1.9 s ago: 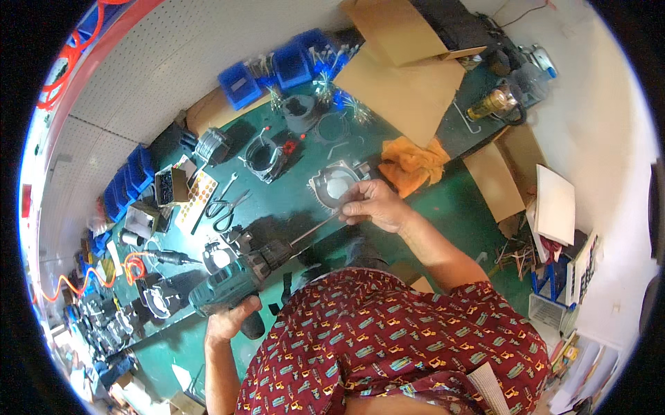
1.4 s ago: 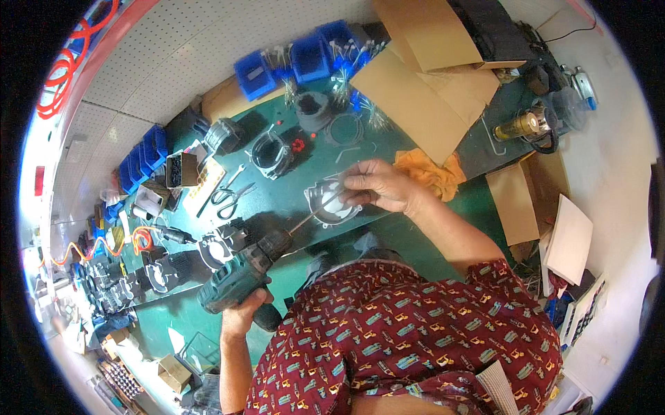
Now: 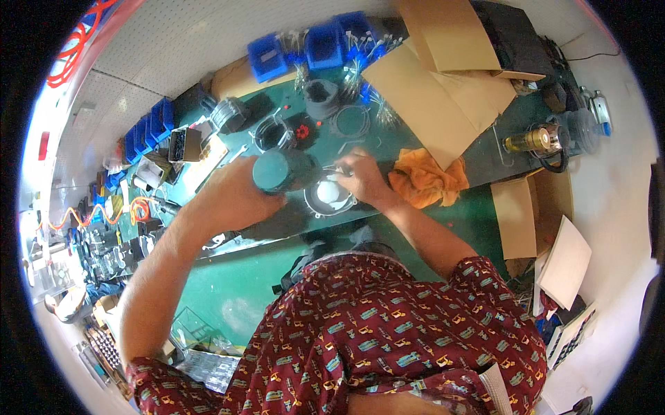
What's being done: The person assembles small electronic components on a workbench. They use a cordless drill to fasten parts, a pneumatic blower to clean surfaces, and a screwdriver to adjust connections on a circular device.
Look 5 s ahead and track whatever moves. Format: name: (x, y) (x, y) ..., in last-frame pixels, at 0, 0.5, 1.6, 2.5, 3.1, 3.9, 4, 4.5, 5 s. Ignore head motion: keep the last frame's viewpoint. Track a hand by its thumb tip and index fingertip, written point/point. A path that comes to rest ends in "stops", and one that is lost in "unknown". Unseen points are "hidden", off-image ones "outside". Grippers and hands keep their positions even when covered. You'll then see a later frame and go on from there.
teal cordless drill: (279, 172) (290, 181) (241, 256) (250, 259) (295, 243) (295, 246) (296, 247) (236, 260) (230, 262)
left hand: (279, 201)/(274, 180) (284, 205)/(278, 185) (266, 274)/(262, 258) (269, 276)/(264, 259) (279, 259)/(279, 238) (297, 267)/(287, 243) (295, 269)/(284, 245) (263, 275)/(254, 258) (258, 277)/(252, 261)
right hand: (337, 177)/(338, 165) (337, 179)/(339, 165) (357, 173)/(347, 173) (336, 173)/(343, 156) (333, 174)/(339, 168) (328, 177)/(334, 172) (327, 177)/(333, 170) (371, 153)/(364, 146) (335, 170)/(332, 174)

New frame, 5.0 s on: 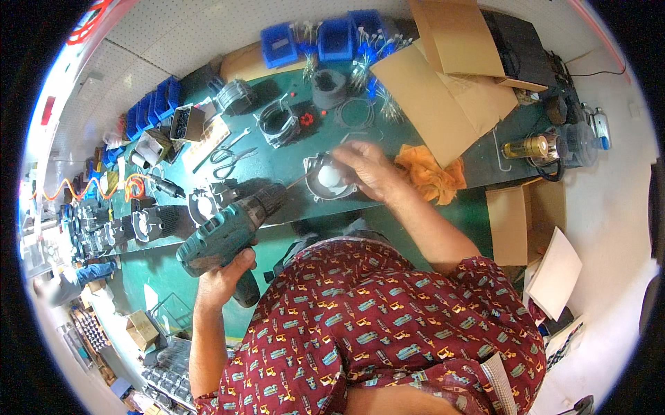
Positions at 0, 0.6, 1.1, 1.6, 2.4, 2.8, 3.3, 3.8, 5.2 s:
teal cordless drill: (223, 236) (232, 243) (258, 231) (265, 203) (186, 256) (171, 291) (165, 283) (154, 242) (172, 182)
left hand: (251, 253)/(246, 236) (254, 259)/(247, 244) (264, 246)/(257, 226) (277, 223)/(272, 201) (185, 258)/(178, 251) (166, 286)/(164, 284) (159, 280)/(157, 274) (160, 251)/(163, 242) (173, 198)/(178, 194)
right hand: (337, 151)/(334, 155) (333, 148)/(339, 133) (335, 162)/(331, 155) (336, 163)/(331, 156) (198, 154)/(197, 147) (179, 151)/(181, 149) (172, 151)/(176, 151) (189, 159)/(189, 159) (247, 154)/(254, 143)

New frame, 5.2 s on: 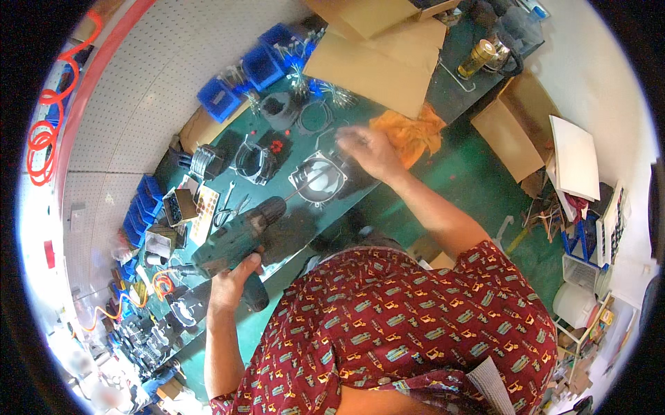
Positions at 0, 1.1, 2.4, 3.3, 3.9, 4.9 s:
teal cordless drill: (234, 239) (325, 176) (258, 204) stops
black pneumatic screwdriver with orange coiled hose: (187, 270) (187, 270) (187, 270) (130, 259) (149, 253) (109, 304)
left hand: (256, 258)/(255, 250) (314, 206)/(304, 191) (212, 197)/(195, 191) (131, 251)/(133, 248) (129, 285)/(121, 241) (186, 222)/(177, 214)
right hand: (338, 150)/(335, 136) (332, 153)/(327, 151) (369, 138)/(364, 134) (348, 141)/(346, 137) (320, 157)/(315, 149) (291, 182)/(289, 174)

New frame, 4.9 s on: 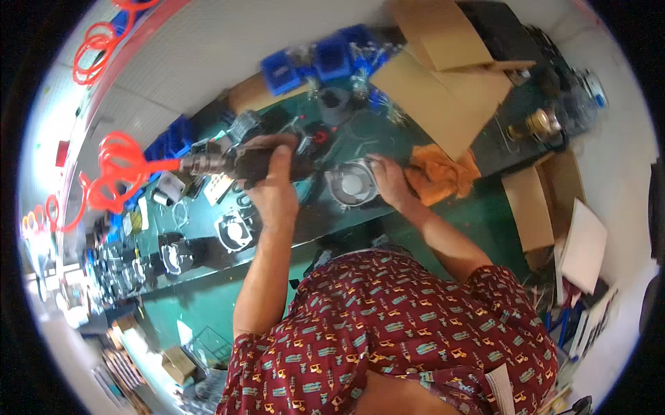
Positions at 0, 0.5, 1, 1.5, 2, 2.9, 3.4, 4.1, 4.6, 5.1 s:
black pneumatic screwdriver with orange coiled hose: (262, 164) (296, 157) (328, 135) (327, 142) (311, 200) (309, 204) (317, 206) (334, 207) (316, 183) (331, 183)
left hand: (283, 153)/(277, 140) (309, 146)/(307, 138) (352, 139)/(351, 127) (347, 141)/(341, 130) (334, 192)/(322, 177) (334, 192)/(320, 178) (354, 199)/(341, 182) (367, 200)/(362, 189) (339, 172)/(329, 159) (356, 172)/(350, 159)

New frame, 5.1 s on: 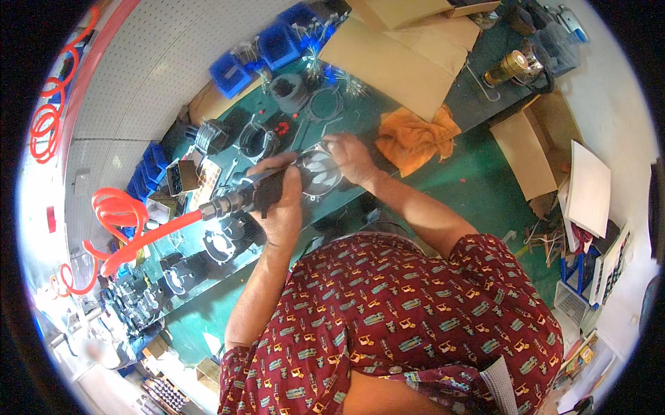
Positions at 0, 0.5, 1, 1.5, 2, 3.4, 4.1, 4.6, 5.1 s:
black pneumatic screwdriver with orange coiled hose: (267, 191) (316, 153) (247, 186) (231, 217) (246, 193) (204, 232) (191, 222) (188, 233) (208, 277)
left hand: (294, 170)/(283, 158) (341, 156)/(333, 144) (276, 167)/(268, 153) (246, 195)/(232, 189) (274, 176)/(265, 170) (214, 212)/(202, 208) (209, 207)/(204, 201) (207, 214)/(197, 210) (222, 258)/(208, 253)
right hand: (332, 146)/(327, 140) (328, 147)/(323, 139) (330, 144)/(326, 137) (333, 149)/(331, 143) (332, 150)/(327, 142) (292, 187)/(286, 168) (276, 205)/(267, 188) (269, 209)/(258, 193) (276, 199)/(267, 183)

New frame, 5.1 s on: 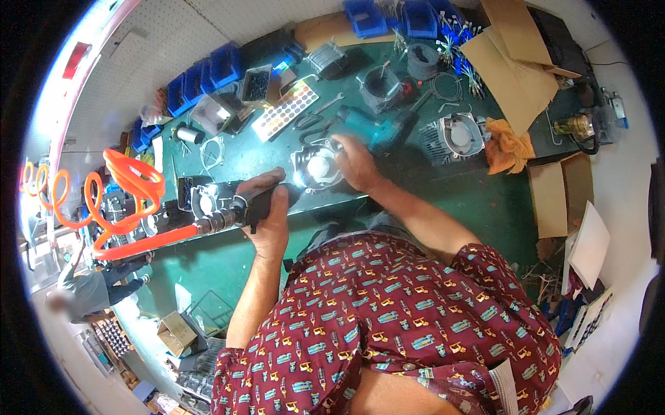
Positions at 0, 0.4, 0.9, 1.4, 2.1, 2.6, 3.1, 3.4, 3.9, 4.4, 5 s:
black pneumatic screwdriver with orange coiled hose: (255, 206) (255, 210) (278, 198) (262, 191) (313, 162) (309, 163) (238, 198) (243, 198) (258, 163) (273, 160) (167, 210)
left hand: (282, 189)/(267, 179) (277, 192)/(266, 183) (311, 187)/(301, 175) (294, 179)/(279, 165) (338, 161)/(333, 140) (338, 162)/(332, 152) (255, 178)/(246, 171) (262, 177)/(249, 170) (285, 156)/(280, 144) (300, 155)/(291, 147) (184, 191)/(171, 185)
right hand: (341, 155)/(336, 137) (343, 153)/(339, 136) (336, 155)/(333, 138) (333, 155)/(331, 137) (334, 154)/(335, 136) (334, 154)/(332, 136) (344, 152)/(341, 135) (348, 150)/(344, 135) (348, 152)/(345, 135) (353, 149)/(348, 134) (337, 165)/(347, 141)

